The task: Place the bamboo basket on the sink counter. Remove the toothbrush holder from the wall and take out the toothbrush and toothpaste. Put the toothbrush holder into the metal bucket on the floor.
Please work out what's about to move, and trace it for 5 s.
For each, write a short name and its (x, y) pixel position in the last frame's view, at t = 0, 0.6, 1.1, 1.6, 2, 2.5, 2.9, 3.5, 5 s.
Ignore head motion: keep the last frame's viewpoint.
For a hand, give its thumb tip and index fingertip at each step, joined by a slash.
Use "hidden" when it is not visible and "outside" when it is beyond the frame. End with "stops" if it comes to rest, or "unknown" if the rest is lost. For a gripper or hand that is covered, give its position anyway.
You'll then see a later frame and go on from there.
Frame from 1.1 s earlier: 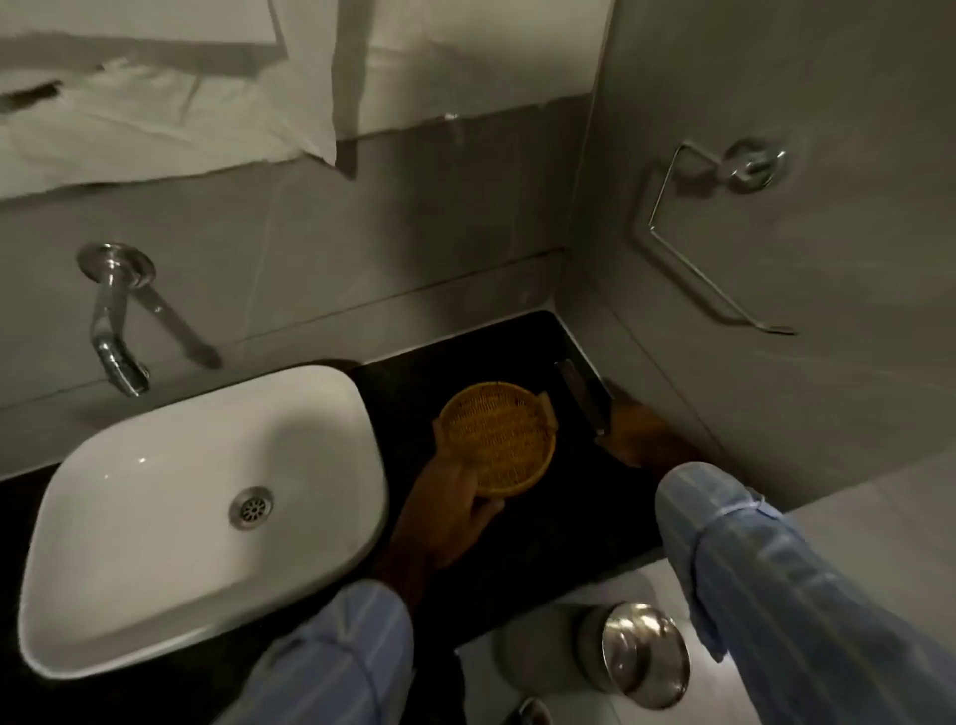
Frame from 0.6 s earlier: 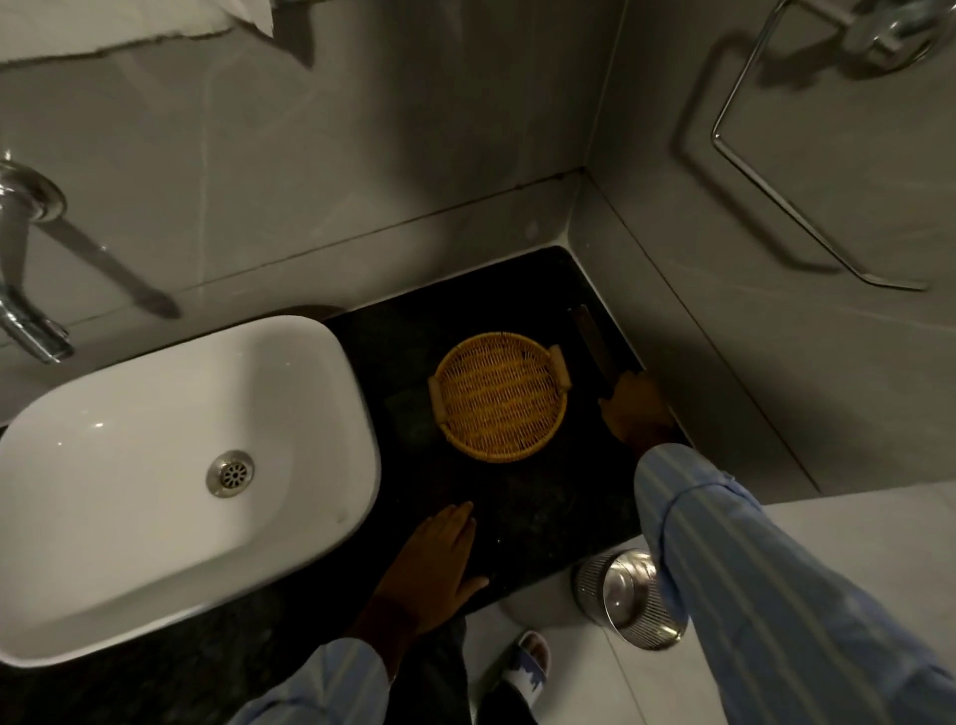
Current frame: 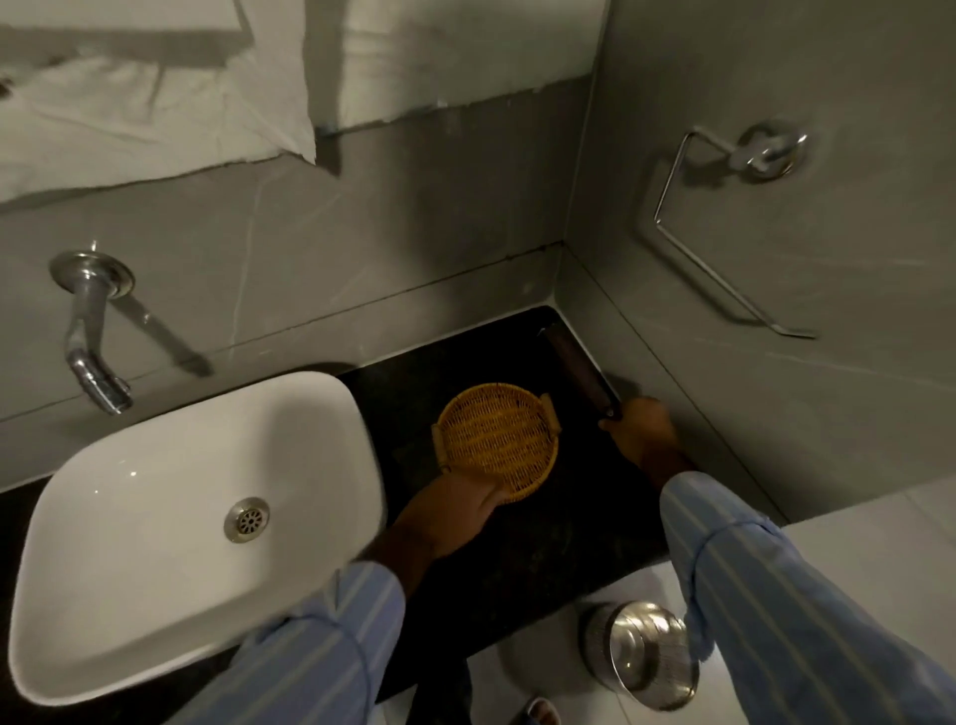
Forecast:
long dark brown toothbrush box: (581, 371) (566, 284) (565, 282) (557, 251) (593, 232) (589, 171) (603, 156) (620, 165) (691, 524)
left hand: (504, 480)/(497, 488) (502, 233)/(518, 237) (502, 244)/(507, 242) (535, 219)/(518, 220) (485, 229)/(502, 221) (489, 292)/(506, 276) (521, 284)/(538, 276) (548, 308)/(547, 288) (610, 532)/(615, 515)
right hand: (603, 422)/(619, 421) (625, 349)/(635, 338) (636, 345)/(647, 318) (606, 301)/(612, 314) (601, 232)/(587, 237) (580, 183)/(580, 183) (601, 162)/(602, 166) (627, 178)/(624, 189) (723, 589)/(712, 593)

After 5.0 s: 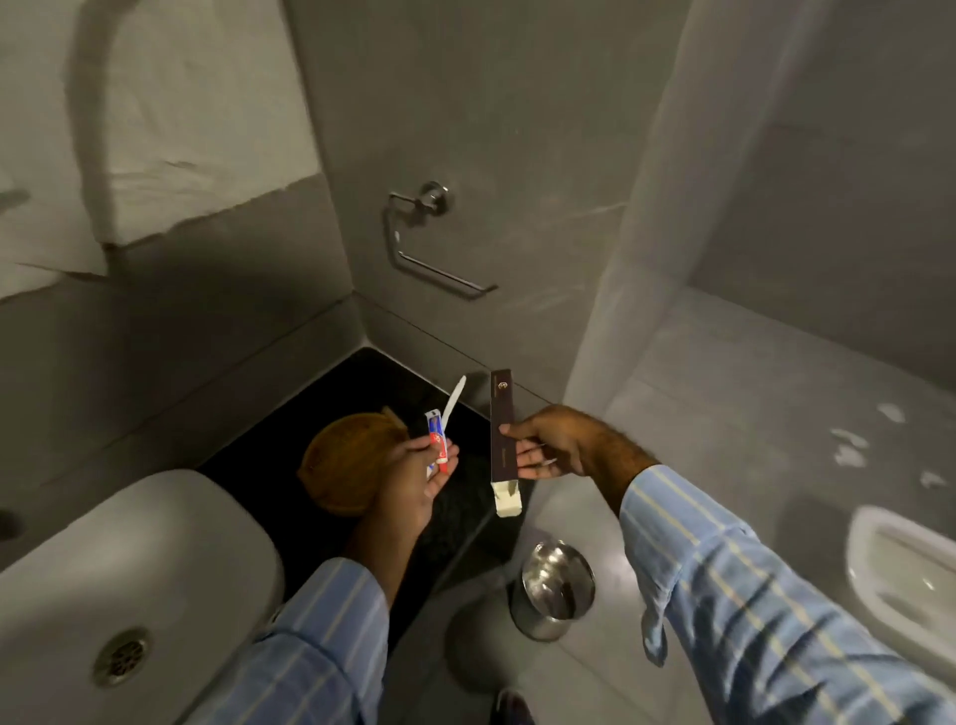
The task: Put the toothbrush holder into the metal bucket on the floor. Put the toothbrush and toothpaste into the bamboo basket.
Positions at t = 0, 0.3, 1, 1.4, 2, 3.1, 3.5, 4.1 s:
long dark brown toothbrush box: (503, 433) (576, 520) (585, 574) (556, 551) (556, 551) hidden hidden hidden
white toothbrush: (448, 414) (528, 476) (554, 490) (555, 480) (497, 426) (353, 432) (349, 439) (343, 431)
small red and blue toothpaste tube: (438, 437) (513, 495) (539, 507) (539, 493) (485, 417) (323, 439) (325, 447) (327, 448)
left hand: (445, 451)/(447, 443) (519, 509)/(520, 501) (540, 515)/(538, 513) (537, 499)/(535, 493) (473, 418)/(472, 415) (322, 443)/(312, 432) stops
right hand: (509, 438)/(509, 447) (585, 515)/(590, 528) (596, 544)/(594, 556) (598, 497)/(599, 506) (489, 428)/(489, 432) (353, 425)/(352, 429) (348, 436)/(349, 441) (345, 424)/(343, 432)

